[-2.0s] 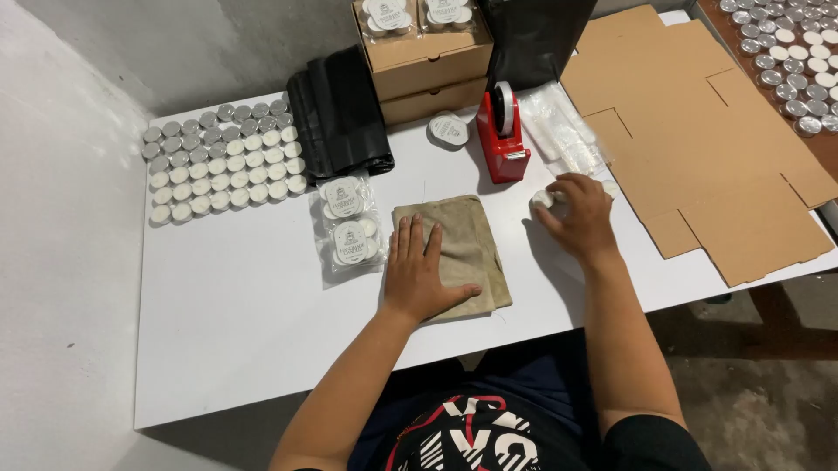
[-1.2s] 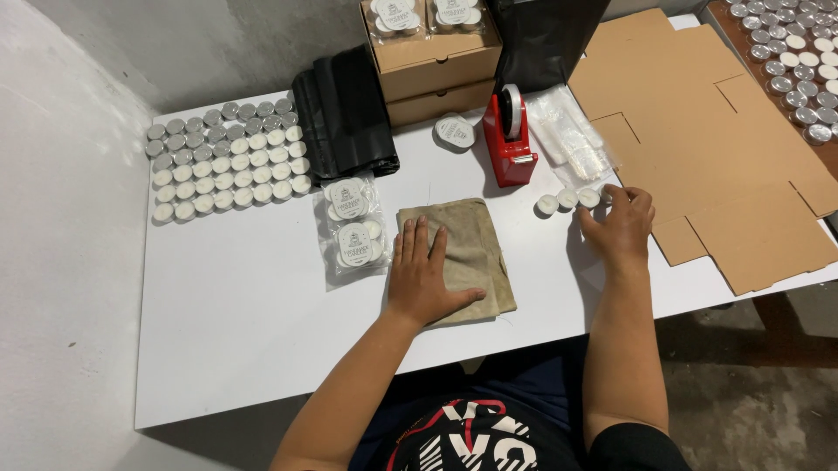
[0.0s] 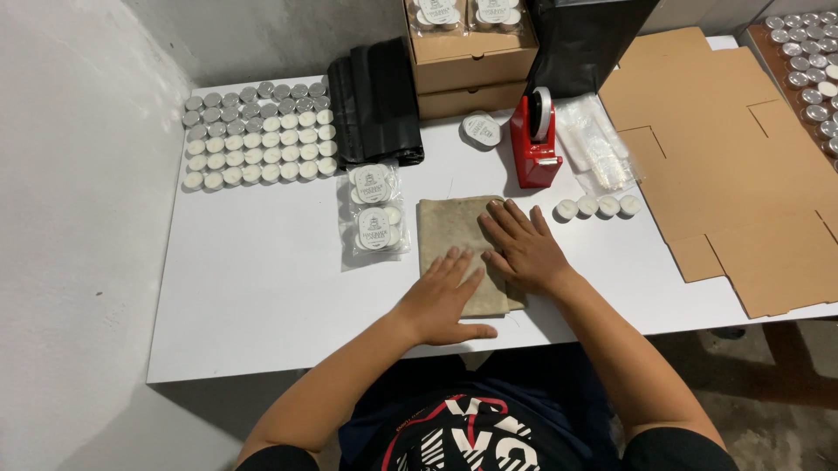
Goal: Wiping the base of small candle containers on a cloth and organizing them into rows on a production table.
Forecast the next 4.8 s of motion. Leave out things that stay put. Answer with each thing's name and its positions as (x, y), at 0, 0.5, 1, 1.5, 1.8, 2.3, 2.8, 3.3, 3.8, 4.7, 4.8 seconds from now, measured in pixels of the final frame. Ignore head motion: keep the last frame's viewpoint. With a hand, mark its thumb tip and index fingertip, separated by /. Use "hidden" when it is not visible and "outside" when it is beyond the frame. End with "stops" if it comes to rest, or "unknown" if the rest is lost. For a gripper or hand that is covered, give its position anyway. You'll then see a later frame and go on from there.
white tealight candle in metal cup: (327, 166) (327, 166) (330, 195) (433, 252) (469, 251) (475, 249) (480, 228) (464, 258) (483, 227) (463, 254) (467, 255)
left hand: (498, 336)/(482, 270) (317, 186)/(313, 163) (333, 202)/(330, 192) (446, 265)/(446, 243) (484, 268)/(475, 226) (485, 290)/(454, 210) (489, 293)/(449, 206) (482, 286)/(448, 205) (489, 294)/(448, 207) (477, 290)/(447, 205) (481, 289)/(448, 205)
right hand: (485, 253)/(482, 218) (473, 265)/(478, 217) (475, 265)/(478, 218) (489, 249)/(481, 215) (503, 250)/(488, 214) (472, 263)/(471, 239) (479, 242)/(477, 218) (461, 271)/(458, 249) (479, 241)/(480, 219) (463, 267)/(457, 247) (468, 270)/(462, 248)

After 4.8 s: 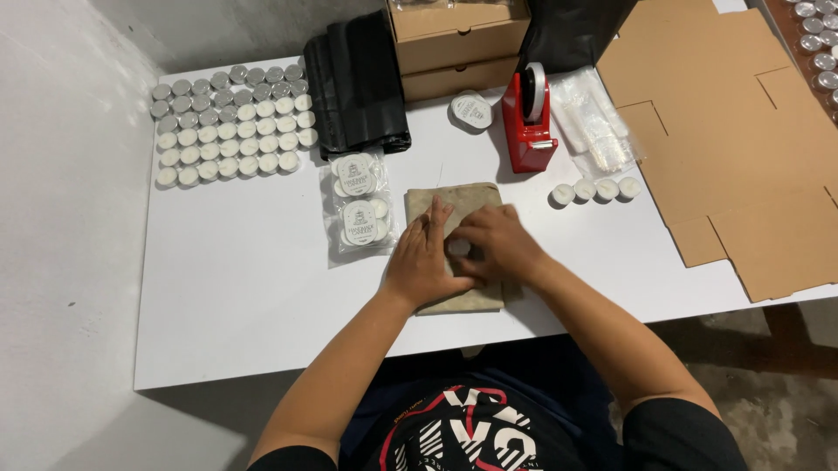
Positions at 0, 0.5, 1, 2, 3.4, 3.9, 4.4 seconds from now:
white tealight candle in metal cup: (458, 247) (475, 211) (464, 224) (462, 229) (465, 226) (470, 236) (470, 233)
right hand: (461, 262)/(454, 238) (475, 226)/(473, 203) (462, 238)/(459, 212) (461, 242)/(461, 215) (465, 229)/(460, 216) (459, 247)/(464, 228) (464, 241)/(470, 225)

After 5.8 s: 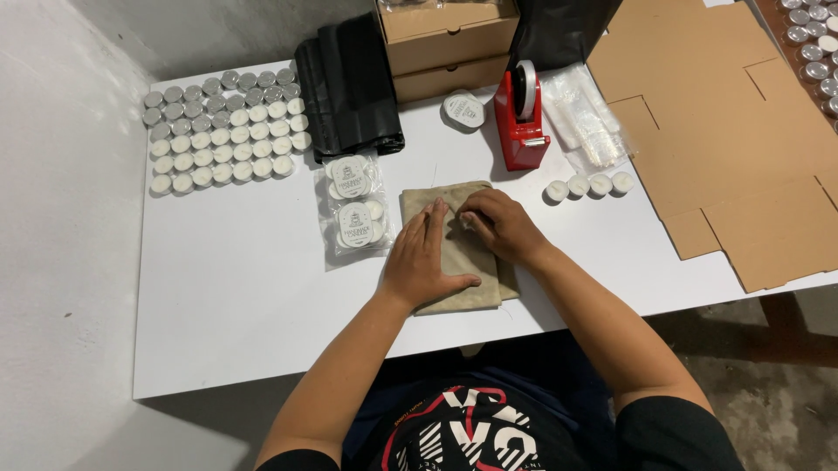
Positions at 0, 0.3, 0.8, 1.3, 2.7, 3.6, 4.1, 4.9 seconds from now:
white tealight candle in metal cup: (466, 220) (464, 239) (462, 237) (462, 237) (464, 224) (463, 231) (464, 220) (532, 189)
right hand: (466, 215)/(461, 209) (460, 249)/(456, 232) (460, 248)/(458, 228) (459, 248)/(456, 228) (463, 223)/(456, 214) (457, 237)/(453, 220) (461, 231)/(461, 208) (523, 197)/(540, 168)

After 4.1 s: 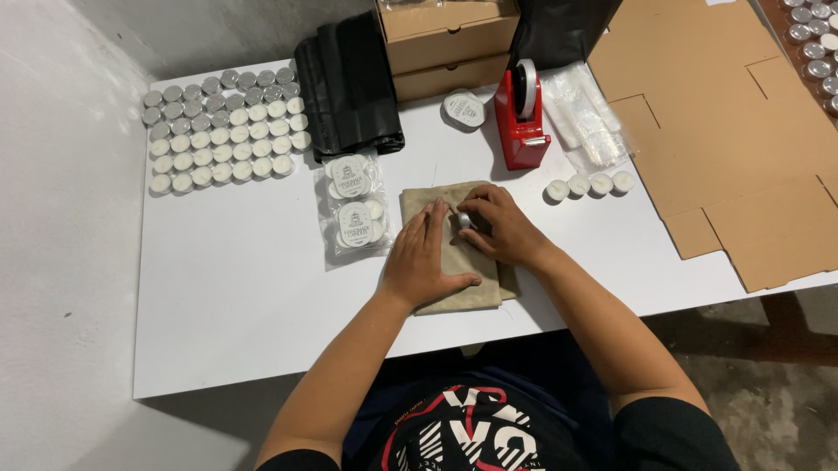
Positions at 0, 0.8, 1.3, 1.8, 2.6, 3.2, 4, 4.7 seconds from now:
white tealight candle in metal cup: (465, 220) (533, 189) stops
white tealight candle in metal cup: (281, 165) (281, 165) (281, 165) (281, 165) (287, 178) (360, 225) (446, 254) (446, 243)
left hand: (481, 286)/(440, 201) (482, 285)/(439, 201) (482, 286)/(441, 202) (470, 264)/(467, 245) (294, 182)/(286, 174) (375, 232)/(358, 219) (462, 273)/(443, 229) (469, 334)/(448, 300)
right hand: (462, 231)/(461, 207) (524, 196)/(541, 167) (530, 205)/(536, 185) (473, 234)/(476, 214) (474, 222)/(471, 211) (476, 201)/(478, 181) (471, 220)/(463, 209) (446, 252)/(442, 230)

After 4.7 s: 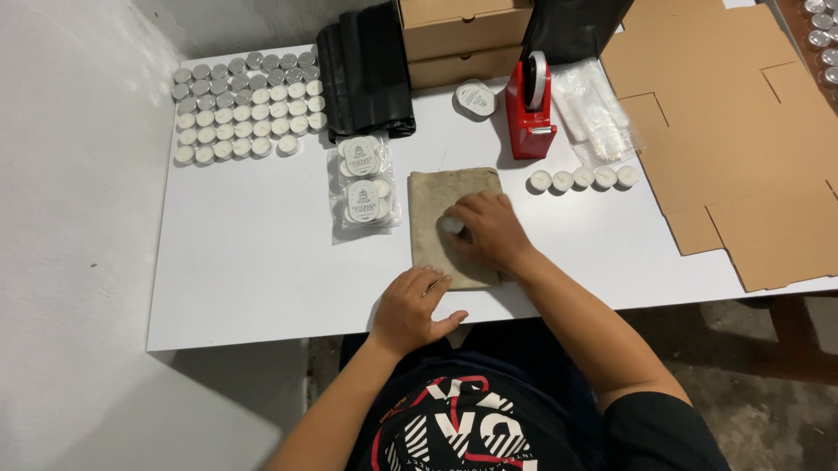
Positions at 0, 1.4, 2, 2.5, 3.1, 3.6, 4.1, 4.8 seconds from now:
white tealight candle in metal cup: (450, 225) (447, 234) (462, 212) (437, 249) (456, 217) (440, 243) (458, 211) (449, 220)
left hand: (467, 313)/(449, 280) (466, 324)/(456, 283) (468, 325)/(454, 285) (461, 329)/(461, 288) (456, 331)/(470, 283) stops
right hand: (450, 236)/(448, 214) (449, 247)/(445, 225) (459, 225)/(458, 204) (441, 262)/(432, 241) (458, 231)/(453, 208) (444, 256)/(436, 236) (457, 225)/(456, 204) (450, 232)/(447, 212)

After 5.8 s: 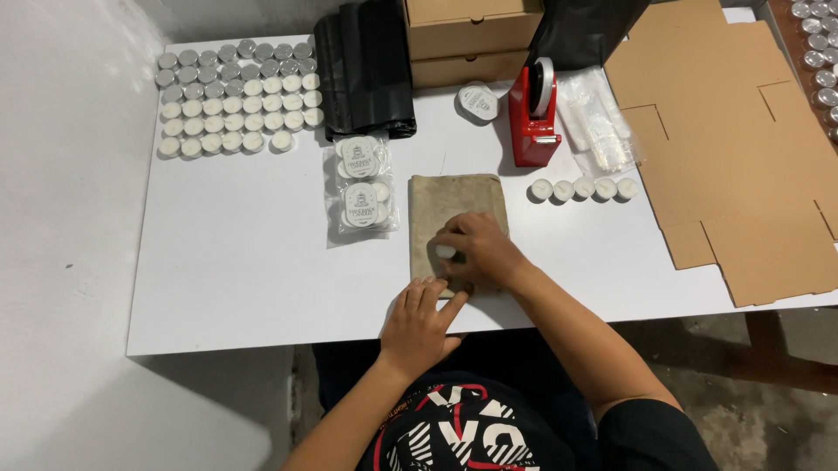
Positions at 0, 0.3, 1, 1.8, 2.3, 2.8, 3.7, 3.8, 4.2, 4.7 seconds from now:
white tealight candle in metal cup: (445, 250) (448, 241) (459, 216) (457, 220) (442, 249) (450, 230) (448, 241) (448, 241) (447, 230) (450, 225)
right hand: (443, 261)/(436, 241) (450, 250)/(438, 231) (461, 231)/(451, 203) (454, 230)/(450, 211) (438, 261)/(435, 241) (449, 244)/(443, 218) (442, 253)/(443, 231) (440, 251)/(444, 230) (445, 242)/(446, 218) (448, 233)/(449, 211)

